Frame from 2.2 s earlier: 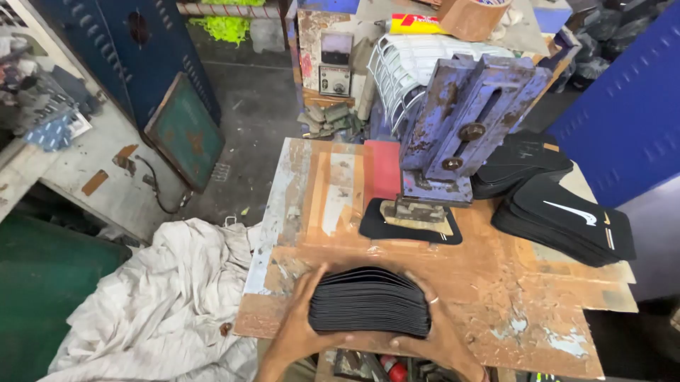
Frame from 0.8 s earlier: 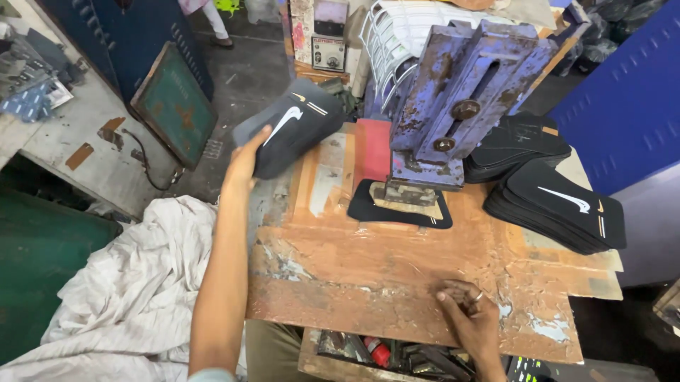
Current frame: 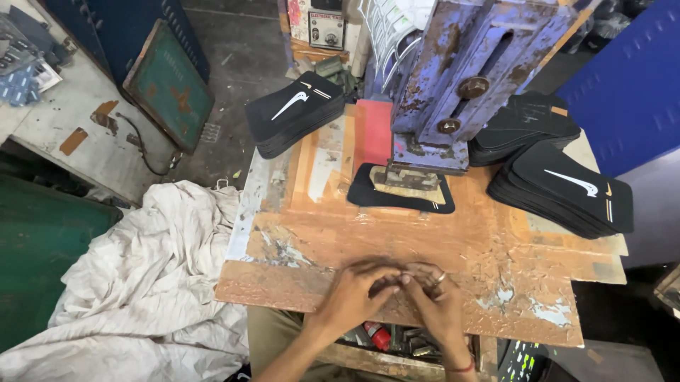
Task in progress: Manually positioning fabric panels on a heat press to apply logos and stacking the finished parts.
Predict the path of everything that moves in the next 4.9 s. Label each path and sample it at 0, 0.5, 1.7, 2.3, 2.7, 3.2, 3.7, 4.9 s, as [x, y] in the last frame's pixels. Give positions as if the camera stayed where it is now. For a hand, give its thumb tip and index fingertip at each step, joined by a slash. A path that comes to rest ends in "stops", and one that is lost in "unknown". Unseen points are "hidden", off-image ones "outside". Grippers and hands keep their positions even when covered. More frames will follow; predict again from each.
left hand: [395, 287]/[397, 273] [390, 281]/[390, 271] [386, 284]/[372, 280] [365, 277]/[366, 283] [374, 283]/[368, 281] [376, 279]/[372, 280] [387, 285]/[391, 279] [387, 286]/[382, 285]

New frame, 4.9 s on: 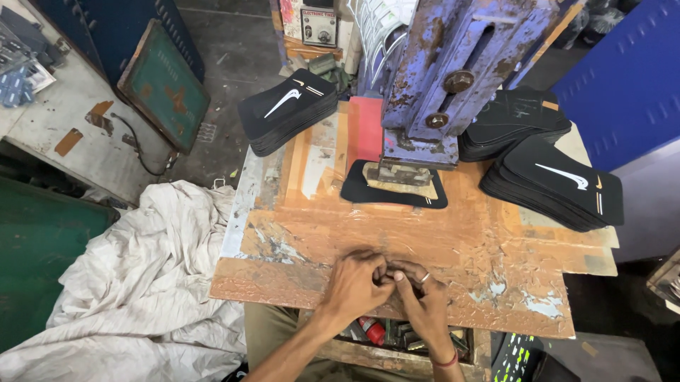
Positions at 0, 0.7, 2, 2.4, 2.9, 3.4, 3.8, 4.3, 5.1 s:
black panel with white logo: [562, 176] [562, 176] [562, 176] [562, 176] [562, 176] [562, 176] [562, 176] [559, 181] [408, 249]
left hand: [384, 280]/[380, 279] [348, 256]/[349, 264] [285, 235]/[288, 239] [265, 226]/[261, 234] [265, 131]/[253, 125] [314, 115]/[315, 116] [312, 113]/[307, 119] [306, 114]/[302, 112] [311, 120]/[306, 114]
right hand: [397, 274]/[394, 262] [389, 282]/[393, 265] [423, 278]/[397, 276] [419, 273]/[398, 270] [399, 277]/[396, 284] [398, 278]/[397, 275] [397, 275]/[395, 271] [543, 209]/[541, 193] [391, 277]/[395, 262]

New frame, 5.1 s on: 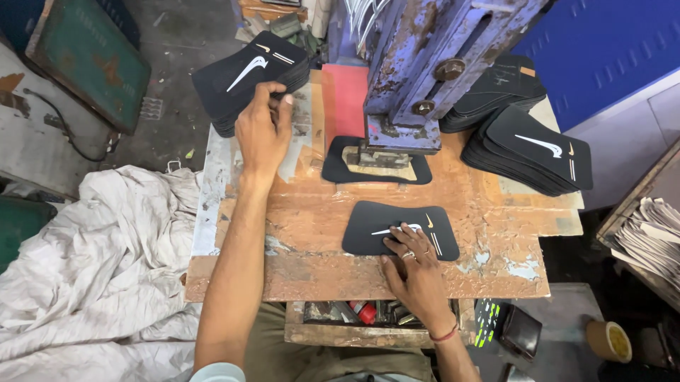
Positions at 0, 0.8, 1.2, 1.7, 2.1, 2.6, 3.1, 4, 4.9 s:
black panel with white logo: [377, 163] [382, 163] [300, 101] [282, 85] [243, 64] [257, 70] stops
black panel with white logo: [401, 230] [394, 234] [382, 166] [379, 164] [379, 164] [379, 164] [379, 164] [379, 164] [300, 89]
black panel with white logo: [539, 146] [539, 146] [539, 146] [539, 146] [539, 146] [539, 146] [441, 207] [397, 238] [376, 167]
left hand: [287, 97]/[281, 90] [345, 141]/[341, 130] [268, 96]/[268, 89] [229, 87]/[227, 80] [188, 90]/[173, 68] [231, 56]/[189, 18] [256, 125]/[235, 51] [331, 135]/[326, 107] [255, 96]/[255, 87]
right hand: [385, 259]/[387, 244] [350, 294]/[362, 248] [339, 215]/[347, 176] [348, 251]/[349, 210] [369, 268]/[373, 235] [444, 229]/[466, 196] [458, 234]/[458, 217] [377, 264]/[391, 240] [328, 218]/[341, 174]

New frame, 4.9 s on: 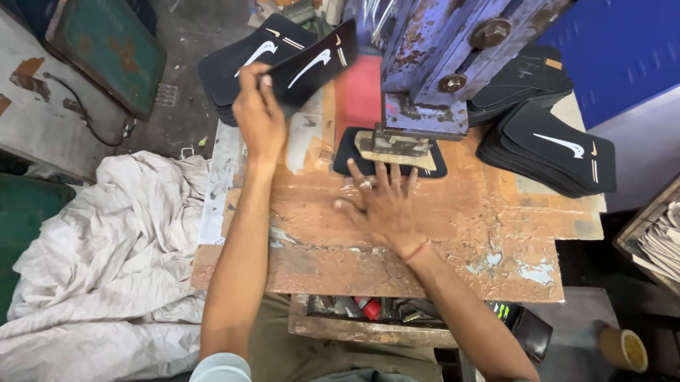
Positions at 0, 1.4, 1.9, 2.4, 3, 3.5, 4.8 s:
black panel with white logo: [311, 69] [287, 50] [272, 52] [260, 55] stops
black panel with white logo: [389, 155] [389, 154] [389, 154] [389, 154] [389, 154] [389, 154] [296, 68]
black panel with white logo: [559, 145] [559, 145] [559, 145] [569, 135] [519, 214] [405, 229] [385, 157]
left hand: [266, 76]/[266, 67] [225, 63]/[222, 53] [210, 61]/[203, 45] [225, 66]/[195, 44] [257, 73]/[243, 51] [336, 129]/[332, 105] [234, 69]/[232, 60]
right hand: [337, 206]/[352, 162] [356, 229]/[362, 185] [384, 257]/[390, 225] [531, 165]/[589, 129] [512, 232]/[510, 219] [391, 255]/[403, 231] [336, 206]/[345, 167]

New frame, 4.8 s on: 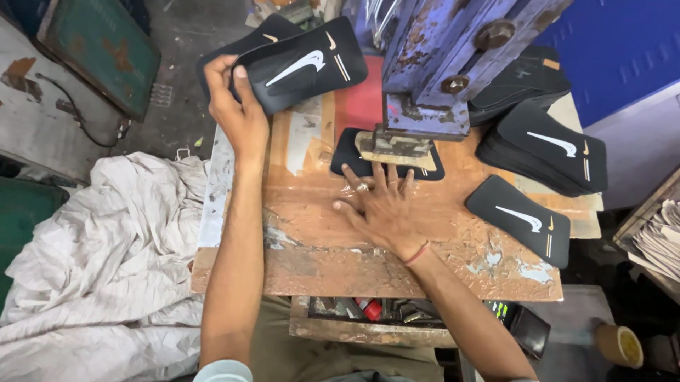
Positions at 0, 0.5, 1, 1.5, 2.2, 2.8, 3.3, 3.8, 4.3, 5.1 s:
black panel with white logo: [299, 68] [289, 50] [252, 37] [254, 51] [254, 51] [254, 51] [254, 51] hidden hidden hidden
black panel with white logo: [387, 157] [389, 156] [389, 156] [389, 156] [389, 156] [394, 150] [301, 68] [289, 53] [278, 49] [256, 55]
black panel with white logo: [518, 220] [518, 220] [518, 220] [436, 234] [414, 218] [407, 220] [391, 155] stops
black panel with white logo: [552, 143] [552, 143] [552, 143] [552, 143] [552, 143] [552, 143] [552, 143] [552, 143] [552, 143] [408, 231]
left hand: [237, 68]/[235, 60] [221, 62]/[217, 52] [203, 60]/[177, 17] [210, 78]/[187, 43] [337, 127]/[337, 116] [350, 133]/[349, 119] [249, 66]/[248, 59] [226, 62]/[222, 53] [211, 58]/[204, 50] [282, 76]/[266, 46]
right hand: [338, 206]/[347, 167] [372, 264]/[377, 227] [384, 264]/[389, 230] [399, 264]/[412, 237] [377, 254]/[383, 225] [362, 281]/[369, 238] [337, 205]/[351, 163] [366, 259]/[372, 219] [371, 260]/[376, 225] [389, 258]/[401, 228]

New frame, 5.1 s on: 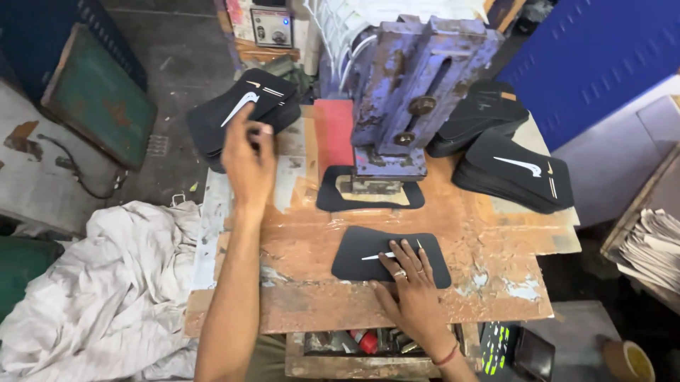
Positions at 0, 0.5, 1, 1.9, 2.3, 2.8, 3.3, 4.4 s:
black panel with white logo: [371, 191] [371, 191] [370, 190] [276, 125] [275, 117] [260, 113] [256, 108] [267, 103]
black panel with white logo: [390, 257] [387, 253] [385, 254] [368, 190] stops
left hand: [261, 125]/[245, 103] [310, 154]/[300, 125] [331, 183]/[327, 164] [227, 131]/[226, 123] [222, 124]/[221, 116] [208, 125]/[208, 117] [202, 124]/[201, 115] [267, 132]/[238, 97]
right hand: [374, 285]/[383, 255] [372, 279]/[380, 253] [359, 285]/[369, 252] [331, 244]/[332, 206] [325, 247]/[332, 209] [339, 262]/[340, 222] [372, 292]/[375, 262] [387, 295]/[388, 268]

